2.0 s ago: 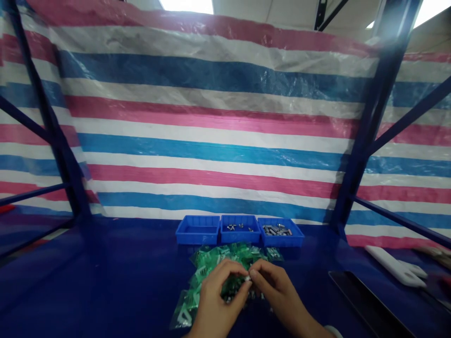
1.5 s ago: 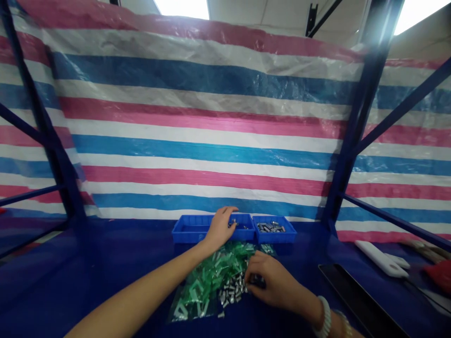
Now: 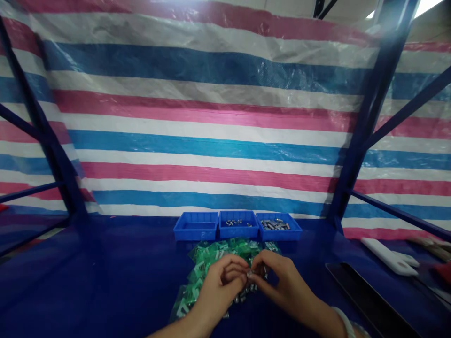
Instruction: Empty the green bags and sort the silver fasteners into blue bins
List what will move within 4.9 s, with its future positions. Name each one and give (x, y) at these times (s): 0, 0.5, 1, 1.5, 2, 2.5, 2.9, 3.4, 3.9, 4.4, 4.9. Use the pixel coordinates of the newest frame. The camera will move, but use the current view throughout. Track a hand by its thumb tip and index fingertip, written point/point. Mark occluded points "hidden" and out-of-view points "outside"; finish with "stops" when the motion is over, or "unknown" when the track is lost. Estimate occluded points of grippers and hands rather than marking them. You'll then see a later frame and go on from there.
small silver fastener: hidden hidden hidden hidden (245, 281) (245, 229) hidden hidden hidden hidden hidden
small silver fastener: hidden hidden hidden hidden hidden hidden hidden (261, 266) (252, 264) (252, 260) (248, 258)
left hand: (249, 278)/(248, 270) (247, 274)/(251, 274) (236, 224)/(244, 217) (240, 274)/(249, 265) (252, 288)/(248, 278) (242, 235)/(247, 234) (235, 226)/(241, 222) (234, 247)/(241, 244) (254, 266)/(249, 261) (247, 264)/(251, 262) (246, 255)/(248, 254)
right hand: (253, 277)/(252, 276) (249, 270)/(247, 287) (270, 288)/(260, 281) (264, 290)/(259, 291) (251, 278)/(253, 285) (258, 252)/(258, 264) (268, 265)/(263, 269) (265, 271)/(260, 268) (253, 264)/(248, 262) (255, 259)/(254, 264) (249, 265)/(242, 270)

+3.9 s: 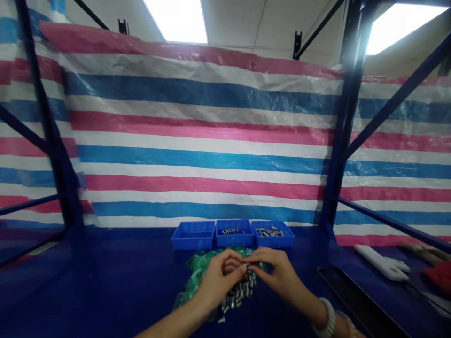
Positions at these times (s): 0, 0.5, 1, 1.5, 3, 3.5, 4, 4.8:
left hand: (249, 268)/(244, 264) (243, 266)/(246, 264) (241, 258)/(243, 256) (230, 236)/(235, 230) (238, 283)/(240, 278) (235, 272)/(238, 271) (227, 234)/(233, 222) (229, 274)/(236, 261)
right hand: (248, 266)/(243, 265) (250, 261)/(249, 267) (243, 266)/(238, 273) (256, 264)/(247, 271) (241, 275)/(242, 280) (242, 270)/(242, 283) (254, 271)/(248, 272) (244, 275)/(245, 275)

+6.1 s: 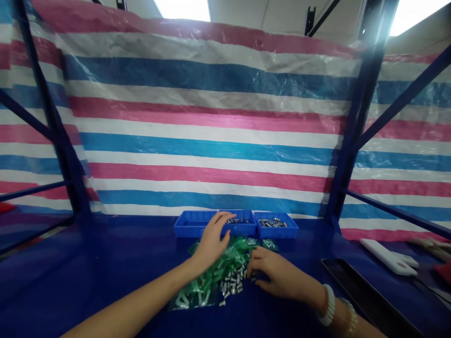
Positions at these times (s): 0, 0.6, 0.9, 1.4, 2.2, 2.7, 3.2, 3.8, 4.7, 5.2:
left hand: (227, 230)/(239, 216) (242, 270)/(240, 265) (245, 270)/(241, 269) (244, 271)/(242, 264) (236, 225)/(241, 216) (229, 257)/(239, 256) (240, 277)/(242, 266) (240, 269)/(241, 270) (229, 252)/(238, 251) (231, 260)/(240, 257)
right hand: (260, 283)/(249, 282) (245, 267)/(240, 266) (243, 273)/(243, 272) (244, 263)/(243, 272) (254, 248)/(249, 249) (254, 273)/(250, 277) (243, 261)/(246, 267) (240, 262)/(245, 282) (257, 272)/(254, 272) (249, 262)/(246, 263)

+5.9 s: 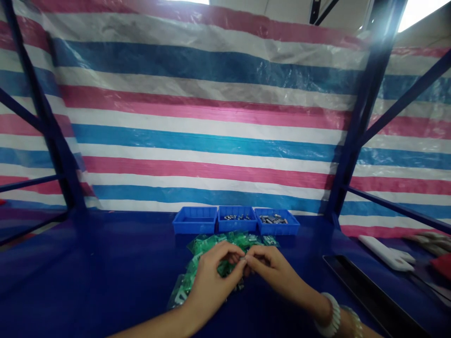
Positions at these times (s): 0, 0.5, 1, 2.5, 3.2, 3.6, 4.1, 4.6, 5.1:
left hand: (242, 258)/(244, 258) (238, 230)/(242, 227) (236, 252)/(241, 254) (246, 264)/(246, 256) (240, 213)/(249, 210) (241, 228)/(241, 230) (242, 228)/(245, 229) (247, 262)/(248, 260) (246, 262)/(247, 258)
right hand: (245, 256)/(247, 272) (261, 267)/(255, 266) (258, 268)/(253, 267) (245, 261)/(244, 267) (253, 244)/(248, 238) (255, 241)/(252, 237) (257, 237)/(253, 234) (250, 258)/(241, 258) (247, 250)/(249, 266)

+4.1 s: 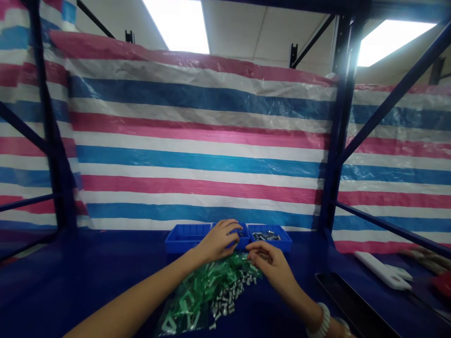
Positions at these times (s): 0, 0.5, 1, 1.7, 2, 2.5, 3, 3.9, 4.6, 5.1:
left hand: (235, 247)/(238, 247) (238, 282)/(239, 280) (236, 282)/(237, 277) (221, 256)/(228, 251) (218, 272)/(226, 273) (231, 295)/(235, 287) (232, 295)/(237, 289) (226, 230)/(232, 224) (219, 261)/(226, 243) (227, 293)/(239, 275)
right hand: (249, 256)/(245, 252) (240, 278)/(232, 277) (237, 268)/(239, 286) (260, 273)/(248, 277) (253, 279)/(246, 284) (237, 287)/(235, 286) (238, 289)/(235, 290) (253, 248)/(249, 251) (256, 286)/(260, 285) (255, 278)/(251, 278)

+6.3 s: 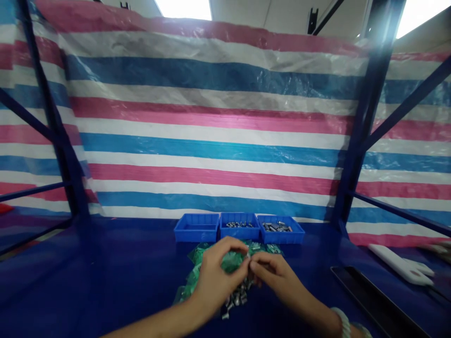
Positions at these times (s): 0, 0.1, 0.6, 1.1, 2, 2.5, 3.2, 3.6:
small silver fastener: (249, 257) (247, 227) hidden hidden hidden hidden hidden hidden
small silver fastener: hidden hidden hidden hidden hidden hidden (252, 259) (250, 274)
left hand: (244, 254)/(248, 250) (244, 231)/(246, 227) (231, 243)/(236, 238) (252, 286)/(255, 273) (236, 226)/(242, 214) (227, 254)/(238, 247) (239, 273)/(247, 264) (249, 286)/(249, 268)
right hand: (249, 263)/(250, 278) (255, 252)/(253, 262) (266, 270)/(261, 271) (253, 277)/(254, 278) (261, 259)/(254, 260) (261, 266)/(255, 266) (256, 263)/(252, 261) (251, 272)/(253, 273)

